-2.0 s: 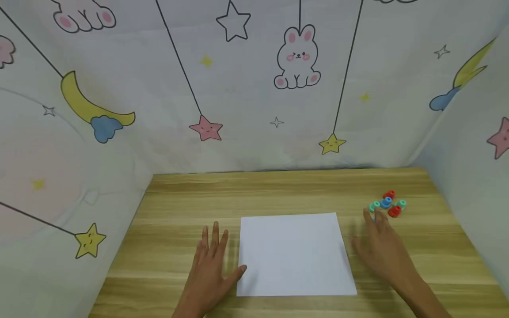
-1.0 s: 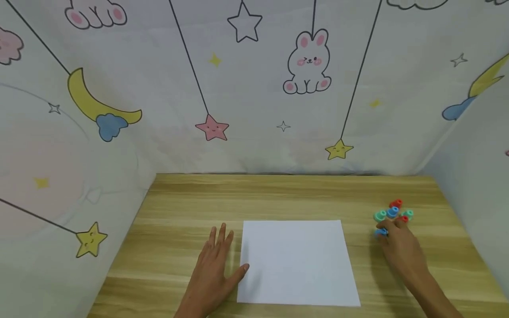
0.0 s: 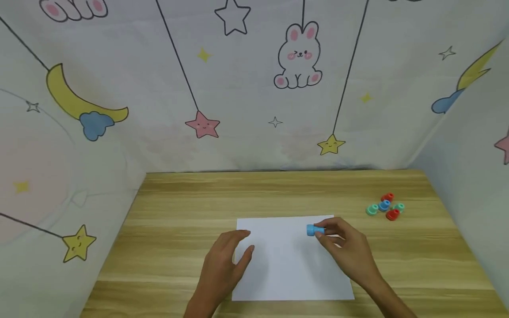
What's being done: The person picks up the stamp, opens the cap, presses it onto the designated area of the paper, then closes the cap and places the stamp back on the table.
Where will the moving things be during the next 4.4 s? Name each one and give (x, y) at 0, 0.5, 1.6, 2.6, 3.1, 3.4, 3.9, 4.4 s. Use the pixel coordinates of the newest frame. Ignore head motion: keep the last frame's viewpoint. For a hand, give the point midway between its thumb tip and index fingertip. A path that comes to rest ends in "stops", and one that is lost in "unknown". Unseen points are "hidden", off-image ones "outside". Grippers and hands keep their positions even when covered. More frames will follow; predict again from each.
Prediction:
small blue stamp: (314, 231) (282, 244) (297, 251) (250, 219) (244, 220) (244, 216) (245, 212) (259, 210)
left hand: (248, 240) (272, 242) (243, 246) (216, 257) (213, 256) (214, 255) (210, 256) (224, 241)
right hand: (311, 228) (280, 241) (298, 246) (243, 219) (236, 220) (238, 218) (238, 213) (253, 211)

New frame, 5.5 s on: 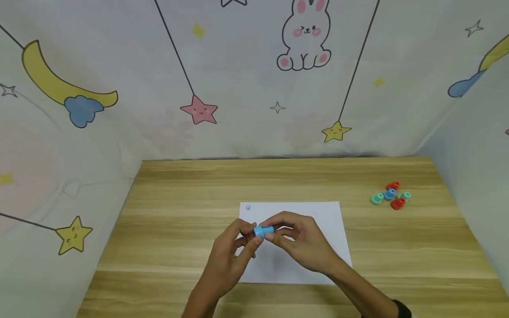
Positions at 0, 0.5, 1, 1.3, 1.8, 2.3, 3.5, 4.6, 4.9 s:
small blue stamp: (263, 231) (264, 230) (263, 235) (242, 226) (173, 189) (165, 190) (167, 193) stops
left hand: (255, 238) (255, 234) (255, 232) (232, 222) (168, 187) (160, 185) (208, 196) (237, 224) (236, 224)
right hand: (258, 231) (259, 225) (255, 229) (258, 227) (274, 221) (281, 219) (301, 213) (366, 188) (368, 191)

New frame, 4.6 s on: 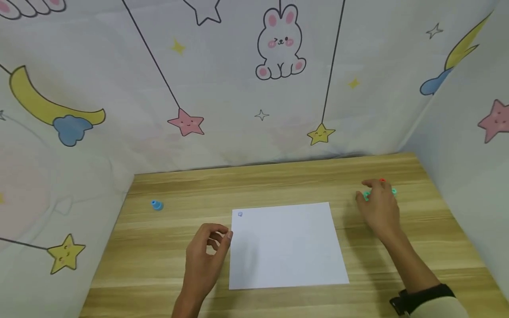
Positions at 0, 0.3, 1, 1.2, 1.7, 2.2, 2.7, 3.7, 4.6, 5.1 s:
small mint green stamp: (366, 195) (367, 193) (362, 191) (342, 188) (283, 224) (270, 236) (274, 243) (287, 221) (258, 210) (248, 210)
left hand: (226, 230) (225, 231) (229, 231) (236, 231) (260, 228) (265, 233) (271, 239) (233, 236) (209, 239) (206, 239)
right hand: (353, 187) (356, 190) (353, 188) (337, 187) (282, 222) (270, 231) (273, 243) (292, 220) (250, 212) (242, 212)

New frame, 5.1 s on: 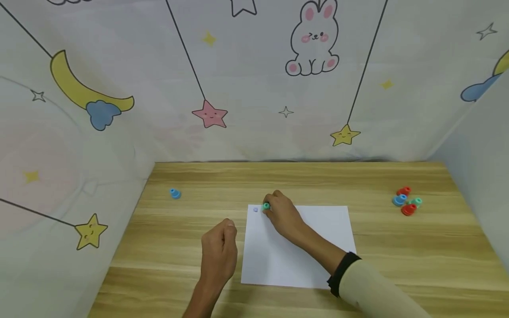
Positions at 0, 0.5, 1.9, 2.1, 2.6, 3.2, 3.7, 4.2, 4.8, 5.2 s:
small mint green stamp: (266, 207) (265, 203) (276, 223) (276, 225) (275, 231) (269, 231) (261, 229) (197, 201) (191, 197) (190, 198)
left hand: (225, 232) (226, 232) (265, 220) (267, 224) (267, 234) (262, 231) (251, 223) (192, 198) (186, 192) (186, 194)
right hand: (260, 208) (260, 205) (273, 223) (272, 225) (270, 231) (266, 225) (266, 224) (278, 219) (288, 216) (289, 216)

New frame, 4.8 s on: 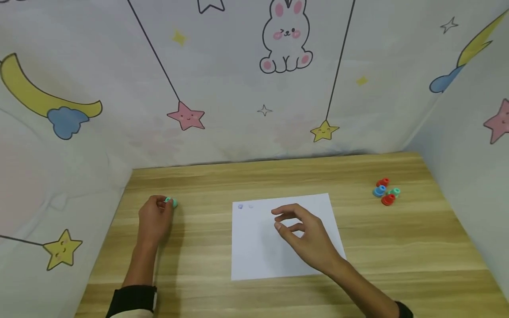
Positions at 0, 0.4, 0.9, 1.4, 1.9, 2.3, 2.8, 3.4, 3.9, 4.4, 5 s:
small red stamp: (388, 200) (388, 200) (388, 200) (388, 200) (388, 200) (388, 200) (389, 199) (352, 191) (274, 226) (281, 237) (279, 248)
left hand: (166, 198) (166, 200) (180, 201) (227, 221) (231, 219) (226, 220) (223, 221) (233, 224) (263, 226) (273, 235) (258, 243)
right hand: (270, 217) (271, 217) (277, 214) (286, 214) (309, 202) (371, 190) (382, 195) (347, 186) (276, 217) (274, 231) (282, 241)

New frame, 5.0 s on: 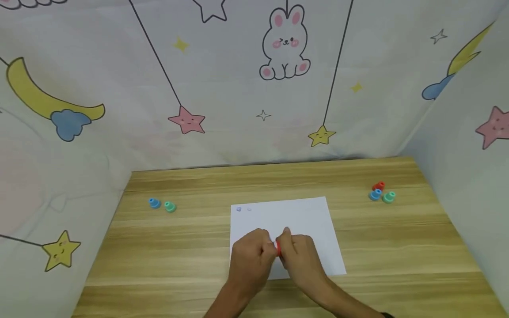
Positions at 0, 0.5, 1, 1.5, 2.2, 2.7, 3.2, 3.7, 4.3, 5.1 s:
small red stamp: (278, 247) (281, 227) (265, 208) (258, 205) (259, 204) (264, 200) (267, 225) (266, 233) (260, 240) (246, 234)
left hand: (257, 243) (227, 238) (219, 241) (219, 241) (225, 240) (221, 234) (252, 225) (256, 235) (255, 242) (238, 231)
right hand: (281, 242) (280, 221) (259, 209) (253, 207) (254, 208) (256, 202) (261, 222) (261, 231) (256, 233) (256, 234)

